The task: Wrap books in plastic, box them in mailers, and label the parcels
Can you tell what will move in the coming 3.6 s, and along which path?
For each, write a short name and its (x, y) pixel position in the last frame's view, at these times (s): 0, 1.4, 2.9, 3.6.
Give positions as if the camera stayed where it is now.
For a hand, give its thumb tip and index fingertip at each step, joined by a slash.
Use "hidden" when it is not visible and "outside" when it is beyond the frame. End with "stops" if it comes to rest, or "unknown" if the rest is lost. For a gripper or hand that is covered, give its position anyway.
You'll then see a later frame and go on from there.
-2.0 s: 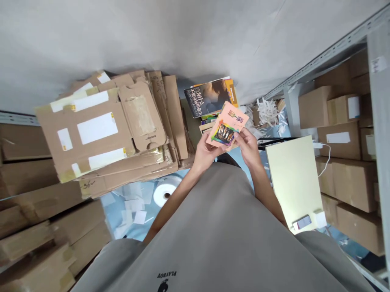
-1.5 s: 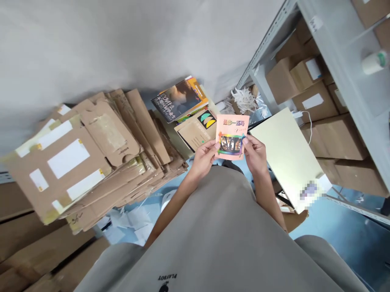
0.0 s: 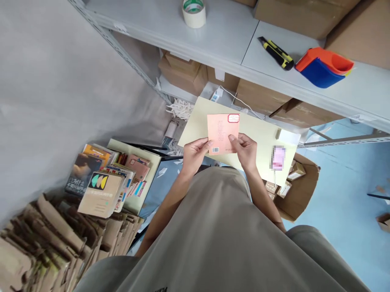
small pink book: (223, 133) (218, 144) (230, 139) (210, 137)
left hand: (214, 140)/(214, 137) (208, 145)/(197, 147) (233, 155)/(232, 148) (210, 134)/(212, 135)
right hand: (230, 135)/(228, 134) (230, 142)/(227, 138) (219, 137)/(212, 136) (209, 135)/(208, 133)

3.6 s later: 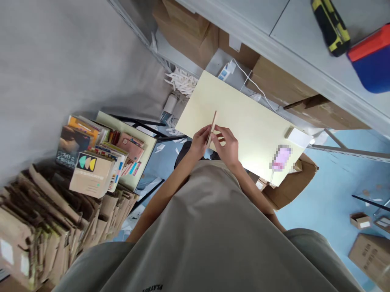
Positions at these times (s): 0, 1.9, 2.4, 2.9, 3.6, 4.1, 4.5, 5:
small pink book: (211, 131) (213, 97) stops
translucent white wrapping sheet: hidden (183, 107) (191, 110) (178, 103) (142, 87) (131, 83) (157, 109) (232, 124)
left hand: (212, 127)/(214, 127) (193, 111)/(193, 108) unknown
right hand: (211, 133)/(210, 127) (191, 106)/(192, 105) (193, 104)/(195, 104) unknown

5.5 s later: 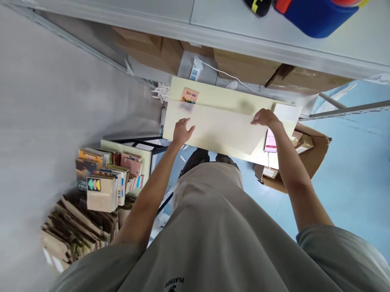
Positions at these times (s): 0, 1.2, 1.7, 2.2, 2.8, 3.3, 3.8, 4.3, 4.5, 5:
small pink book: (189, 99) (189, 99) (190, 99) (211, 108) (238, 129) (236, 129) (236, 126) (235, 128) (236, 126) (230, 125)
translucent white wrapping sheet: (216, 127) (212, 126) (213, 126) (213, 125) (214, 123) (212, 123) (206, 123) (205, 121) (204, 119) (197, 117)
left hand: (199, 127)/(193, 121) (185, 106)/(185, 108) (188, 101)/(187, 99) (206, 103)/(204, 108) (232, 126)/(230, 126) (229, 126)/(229, 126) (230, 128)/(227, 129) (228, 129)/(228, 129) (242, 136)/(236, 130) (233, 131)/(232, 129)
right hand: (252, 124)/(253, 122) (191, 116)/(189, 123) (192, 117)/(190, 123) (217, 121)/(212, 125) (247, 137)/(246, 137) (242, 141)/(239, 143) (227, 138)/(225, 138) (239, 122)/(240, 126) (241, 123)/(241, 126) (228, 125)/(230, 124)

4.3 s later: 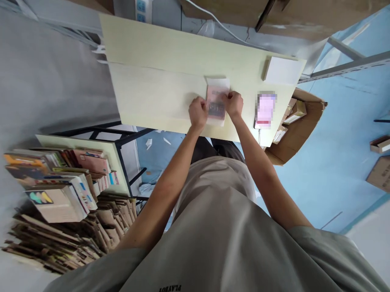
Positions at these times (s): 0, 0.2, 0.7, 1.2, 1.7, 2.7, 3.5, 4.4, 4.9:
small pink book: (216, 102) (218, 98) (211, 97) (200, 97) (199, 98) (195, 101) stops
translucent white wrapping sheet: (174, 95) (172, 92) (158, 88) (161, 90) (167, 92) (154, 94) stops
yellow and black utility knife: hidden hidden hidden hidden hidden hidden (216, 91) (190, 88) (189, 94)
left hand: (208, 104)/(208, 104) (226, 112)/(219, 105) (213, 107)/(213, 103) unknown
right hand: (222, 93)/(224, 99) (224, 94)/(225, 98) (206, 98)/(209, 96) (196, 80)/(202, 80) (202, 107)/(198, 99) unknown

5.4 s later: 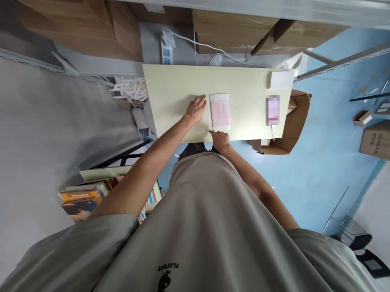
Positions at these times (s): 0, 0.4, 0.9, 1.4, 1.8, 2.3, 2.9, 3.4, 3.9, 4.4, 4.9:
small pink book: (220, 113) (220, 113) (220, 113) (220, 113) (220, 111) (229, 111) (269, 100) (256, 96) (263, 111) (229, 110) (183, 103)
translucent white wrapping sheet: (220, 112) (220, 112) (220, 112) (220, 112) (223, 111) (232, 109) (286, 101) (269, 96) (278, 114) (235, 110) (182, 105)
yellow and black utility knife: (213, 133) (220, 136) (259, 16) outside outside stops
left hand: (207, 118)/(208, 101) (207, 117)/(207, 100) (227, 97)/(229, 59) (228, 68)/(225, 3) (217, 123)/(214, 117) (230, 121)/(227, 115) (262, 108)/(250, 112) (249, 114)/(251, 109) (254, 115)/(237, 124) (217, 112)/(207, 104) (185, 115)/(184, 109)
right hand: (217, 139)/(213, 134) (224, 141)/(220, 136) (251, 44)/(261, 2) outside (228, 107)/(227, 102) (230, 114)/(232, 116) (272, 105)/(257, 104) (264, 104)/(251, 113) (281, 105)/(267, 116) (240, 104)/(241, 115) (186, 121)/(181, 114)

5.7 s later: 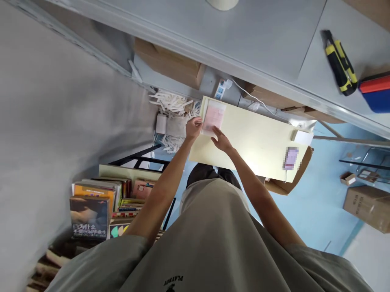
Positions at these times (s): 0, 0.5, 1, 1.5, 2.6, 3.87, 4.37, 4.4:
cardboard mailer with white labels: outside outside outside outside outside (251, 164) (255, 154) (255, 154)
left hand: (202, 124)/(203, 119) (184, 171)/(183, 161) (147, 281)/(140, 273) outside outside (228, 166)/(225, 159) (233, 152)/(235, 145) (234, 151)/(235, 145)
right hand: (212, 138)/(211, 127) (197, 167)/(193, 150) (168, 281)/(159, 259) outside outside (271, 175)/(273, 166) (279, 162)/(268, 157) (280, 161)/(268, 157)

